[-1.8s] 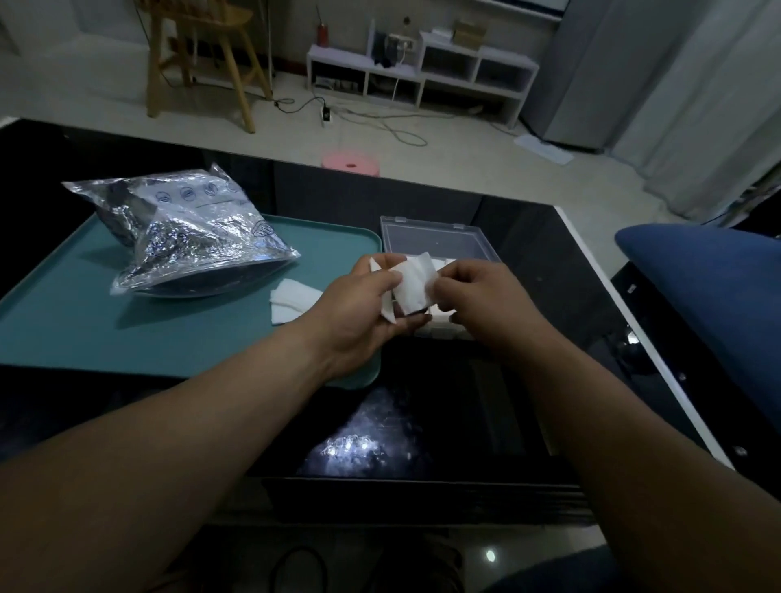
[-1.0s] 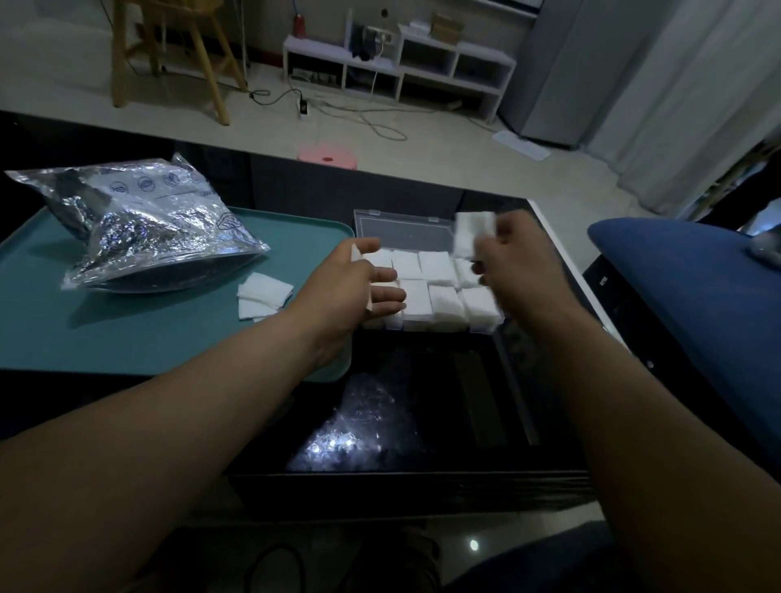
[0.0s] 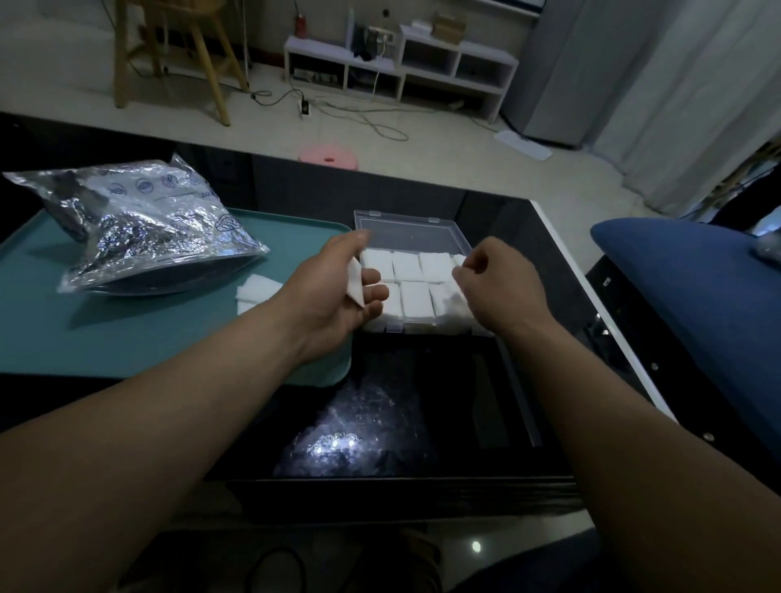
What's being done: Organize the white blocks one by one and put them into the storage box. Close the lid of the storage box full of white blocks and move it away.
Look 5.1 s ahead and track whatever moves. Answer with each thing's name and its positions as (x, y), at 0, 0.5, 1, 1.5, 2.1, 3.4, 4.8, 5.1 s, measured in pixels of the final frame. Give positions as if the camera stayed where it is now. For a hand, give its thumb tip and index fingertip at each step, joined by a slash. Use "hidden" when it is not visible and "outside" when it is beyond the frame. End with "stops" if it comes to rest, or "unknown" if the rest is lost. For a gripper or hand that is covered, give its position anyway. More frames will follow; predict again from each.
white square pad: (355, 281) (350, 281) (373, 288) (476, 268) (429, 263) hidden (447, 272) (447, 272)
left hand: (367, 244)/(376, 242) (356, 257)/(370, 245) (374, 266)/(390, 244) (399, 312)/(398, 310) (382, 309)/(377, 313) (410, 298)/(413, 262) (386, 296)/(382, 286) (404, 308)/(390, 295)
right hand: (459, 267)/(466, 268) (351, 287)/(364, 294) (382, 274)/(387, 288) (486, 261)/(488, 260) (442, 258)/(445, 263) (429, 273)/(436, 245) (485, 307)/(486, 286) (481, 305)/(477, 302)

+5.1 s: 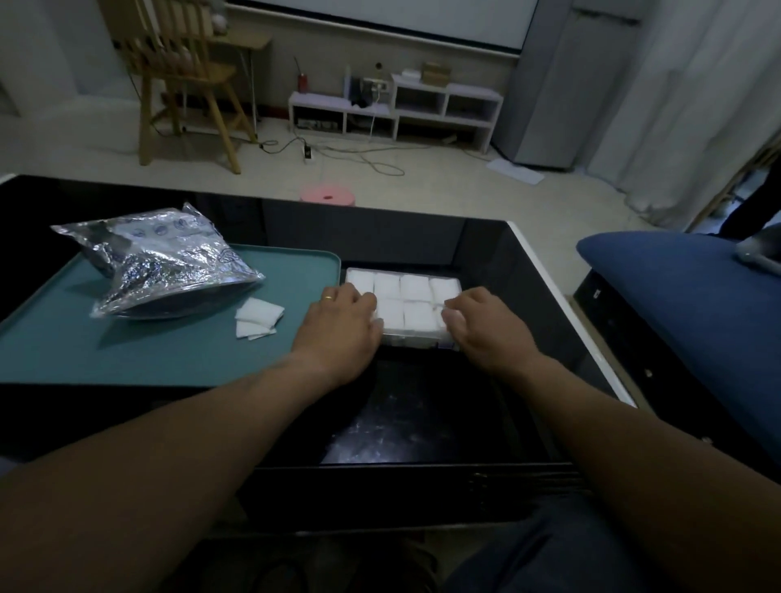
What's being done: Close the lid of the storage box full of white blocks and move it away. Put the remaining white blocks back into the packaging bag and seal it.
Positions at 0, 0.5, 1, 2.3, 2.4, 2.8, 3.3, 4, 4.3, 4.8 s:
white square pad: (420, 317) (420, 317) (419, 287) hidden hidden hidden hidden hidden hidden hidden
white square pad: (416, 287) (416, 287) (414, 262) hidden hidden hidden hidden hidden hidden hidden
clear plastic storage box: (404, 307) (403, 302) (404, 280) (387, 232) stops
small stack of white pads: (257, 318) (257, 318) (257, 318) (244, 315) (230, 312) (158, 270) hidden hidden hidden hidden
silver foil packaging bag: (165, 264) (165, 264) (165, 264) (165, 264) (161, 253) (152, 250) (140, 257) (156, 260) (145, 255) (156, 263)
left hand: (378, 319)/(367, 309) (379, 334)/(374, 298) (373, 297)/(372, 299) (178, 309)/(146, 260) (169, 318)/(137, 262) (130, 271)/(130, 273) (98, 240)/(108, 246) (95, 222)/(97, 228) (78, 218)/(82, 226) (72, 208)/(73, 217)
right hand: (446, 313)/(447, 312) (421, 348)/(442, 311) (447, 306)/(441, 279) (236, 324)/(269, 304) (234, 324)/(255, 315) (188, 283)/(177, 274) (118, 247)/(145, 261) (148, 234)/(160, 223) (118, 214)/(135, 207) (71, 194)/(78, 203)

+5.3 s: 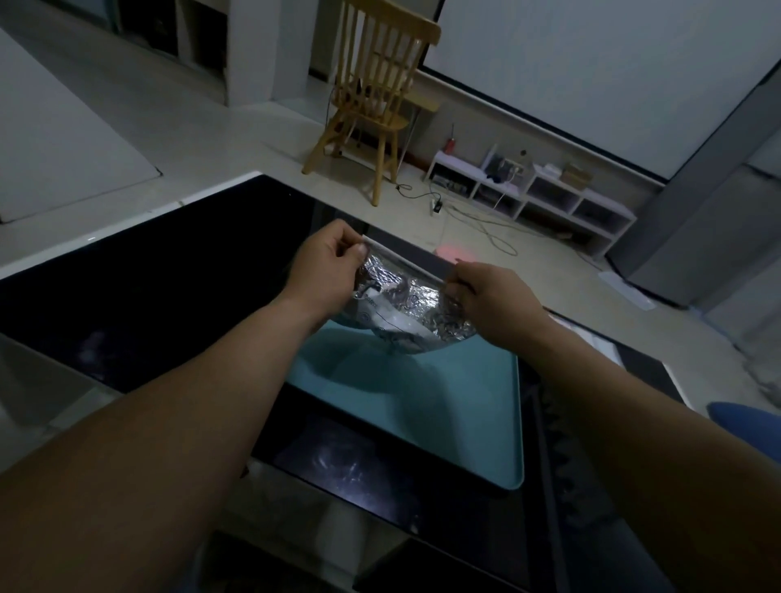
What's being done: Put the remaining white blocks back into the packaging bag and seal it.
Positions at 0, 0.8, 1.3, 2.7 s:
silver foil packaging bag: (405, 302) (404, 296) (385, 296) (385, 240)
teal plastic tray: (405, 370) (405, 370) (405, 370) (412, 289)
left hand: (361, 246)/(363, 253) (381, 280)/(366, 271) (284, 239)/(295, 229) (385, 286)/(392, 273)
right hand: (451, 283)/(451, 294) (490, 280)/(488, 290) (435, 335)/(441, 336) (384, 312)/(398, 287)

